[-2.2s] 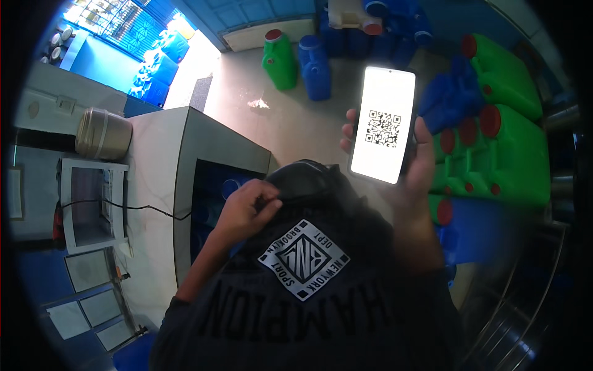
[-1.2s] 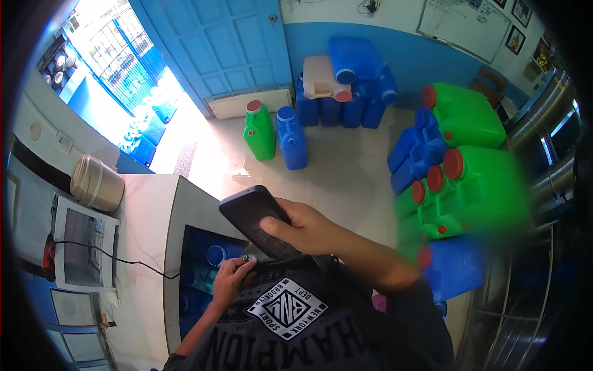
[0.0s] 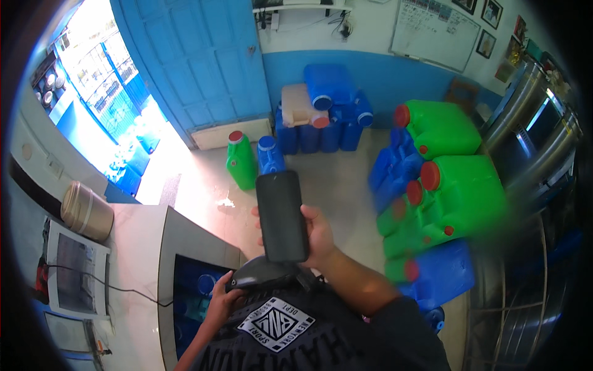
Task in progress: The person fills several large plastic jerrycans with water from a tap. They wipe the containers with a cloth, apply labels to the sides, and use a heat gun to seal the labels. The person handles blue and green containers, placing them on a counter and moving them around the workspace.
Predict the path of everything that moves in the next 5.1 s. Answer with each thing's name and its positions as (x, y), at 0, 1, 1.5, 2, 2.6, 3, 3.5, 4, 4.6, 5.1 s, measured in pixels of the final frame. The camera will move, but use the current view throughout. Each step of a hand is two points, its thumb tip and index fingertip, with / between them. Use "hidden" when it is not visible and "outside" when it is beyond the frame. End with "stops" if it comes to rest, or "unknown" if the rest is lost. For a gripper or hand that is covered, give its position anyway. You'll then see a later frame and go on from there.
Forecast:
black smartphone: (282, 216) (290, 215) (231, 316) hidden hidden hidden hidden hidden hidden hidden
left hand: (245, 301)/(243, 293) (252, 309)/(250, 305) (252, 344)/(247, 341) outside outside outside outside outside unknown
right hand: (306, 204)/(264, 203) (306, 191)/(272, 203) (247, 315)/(237, 306) (268, 368)/(260, 365) outside outside outside outside outside unknown

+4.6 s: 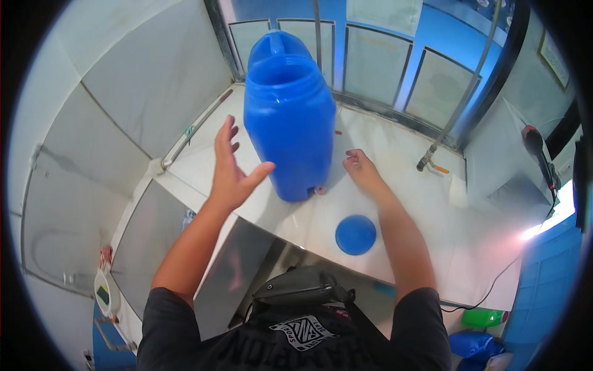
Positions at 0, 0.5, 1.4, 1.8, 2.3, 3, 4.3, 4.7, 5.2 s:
round blue lid: (356, 235) (356, 235) (363, 241) (351, 223) stops
left hand: (273, 166)/(230, 119) (284, 161)/(238, 110) (351, 254)/(373, 238) (391, 275)/(408, 266) (408, 317)/(413, 315) outside outside outside outside
right hand: (345, 162)/(348, 153) (335, 120)/(328, 120) (414, 309)/(417, 305) outside outside outside (427, 363)/(427, 355) (417, 364)/(417, 357) (435, 331)/(432, 325)

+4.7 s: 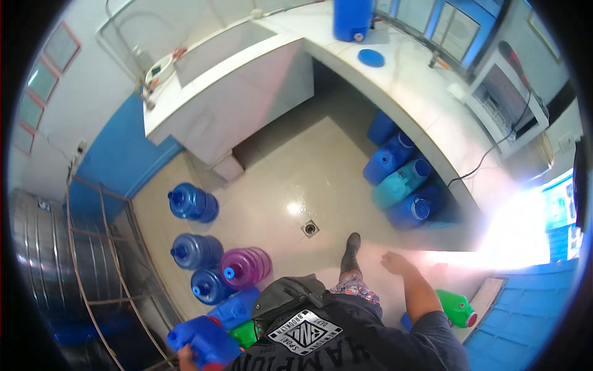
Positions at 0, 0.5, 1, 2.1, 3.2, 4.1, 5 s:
blue jerrycan with red spigot: (204, 342) (214, 195) (393, 21) (311, 17) (314, 8) (439, 43) (438, 35)
large red screw cap: (215, 367) (192, 267) (443, 60) (371, 55) (445, 127) (458, 134) (458, 134)
left hand: (192, 339)/(192, 339) (186, 164)/(180, 170) (407, 13)/outside (374, 56)/(372, 46) outside (443, 6)/(445, 6) outside/(448, 1)
right hand: (382, 262)/(385, 257) (417, 191)/(415, 188) (469, 109)/(460, 105) (374, 50)/(374, 52) (435, 133)/(451, 118) (504, 131)/(502, 131) (528, 140)/(528, 141)

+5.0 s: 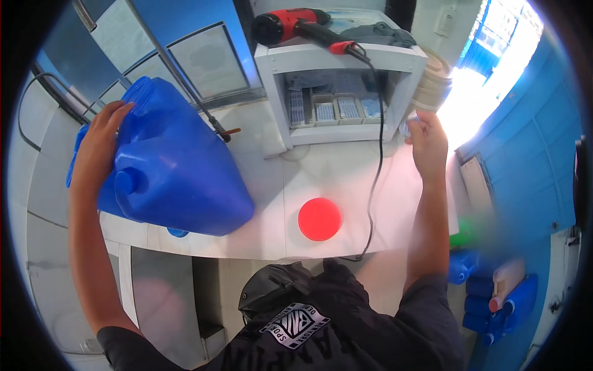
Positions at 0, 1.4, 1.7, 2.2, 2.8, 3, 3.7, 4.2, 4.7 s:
blue jerrycan with red spigot: (178, 162) (160, 179) stops
blue and white printed seal label: (408, 125) (242, 214) (246, 210) (176, 188) (136, 170) stops
red and black heat gun: (296, 27) (296, 27) (296, 27) (296, 27) (298, 9) outside (299, 197) (285, 193) (275, 193)
left hand: (117, 134)/(130, 106) (246, 218)/(234, 200) (239, 214)/(228, 207) (172, 197)/(168, 185) (136, 173)/(127, 165) (146, 183)/(129, 166) (148, 181)/(128, 153) (149, 182)/(124, 150) (152, 198)/(110, 151)
right hand: (412, 121)/(412, 119) (253, 218)/(256, 214) (254, 208)/(254, 205) (227, 138)/(236, 107) (301, 28)/(325, 31) (319, 6)/(328, 19) (332, 248)/(325, 224) (299, 255)/(292, 235) (297, 262)/(289, 237)

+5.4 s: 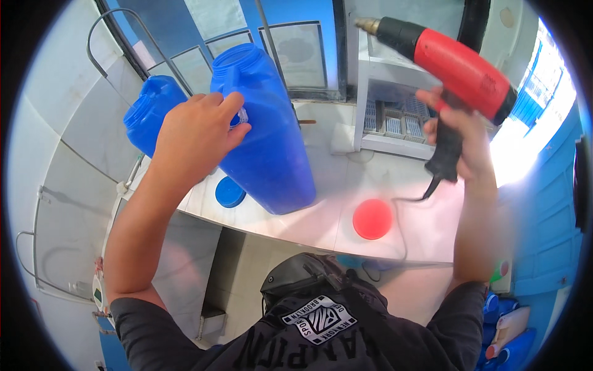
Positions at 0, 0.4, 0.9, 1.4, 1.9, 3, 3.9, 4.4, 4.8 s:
blue jerrycan with white spigot: (153, 113) (153, 113) (153, 113) (153, 113) (153, 113) (153, 113) (155, 130) (151, 133) (157, 131)
blue jerrycan with red spigot: (263, 132) (255, 136) (267, 140) (289, 150) (281, 136) (276, 109) stops
blue and white printed seal label: (240, 116) (223, 54) stops
red and black heat gun: (445, 70) (409, 36) (403, 50) stops
left hand: (247, 126)/(232, 107) (249, 73)/(226, 80) (224, 106)/(232, 86) (250, 70)/(250, 69) (284, 204)/(234, 173) (263, 199)/(231, 184) (158, 90)/(156, 84) (157, 92)/(152, 94) (159, 91)/(156, 86)
right hand: (446, 111)/(435, 90) (418, 62)/(419, 49) (418, 60)/(422, 38) (345, 191)/(348, 141) (319, 189)/(335, 140) (381, 94)/(362, 102) (198, 178)/(203, 181) (205, 136)/(209, 133) (211, 109)/(209, 115)

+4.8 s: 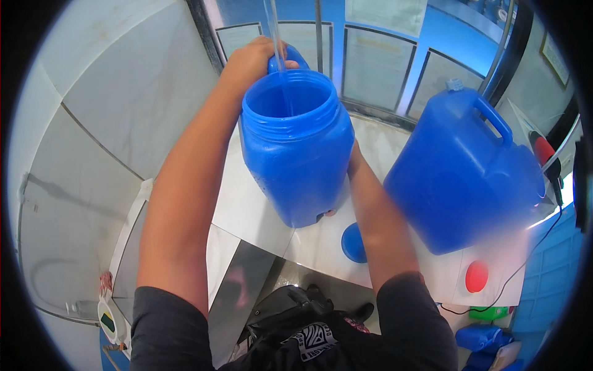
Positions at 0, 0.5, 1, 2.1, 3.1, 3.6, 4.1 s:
blue jerrycan with white spigot: (296, 144) (283, 137) (279, 141) (279, 141) (279, 141) (279, 141) (295, 145)
gray cloth: (559, 182) (559, 182) (559, 182) (559, 182) (562, 163) (506, 273) (285, 141)
left hand: (297, 68)/(284, 54) (234, 95)/(231, 79) (343, 263)/(340, 246) (364, 244)/(340, 219) (367, 244)/(340, 219) (366, 242)/(349, 218) (235, 92)/(246, 84)
right hand: (342, 121)/(326, 125) (408, 238)/(406, 230) (460, 285)/(473, 274) (534, 214)/(533, 210) (569, 164)/(571, 153) (520, 276)/(523, 254) (295, 189)/(275, 184)

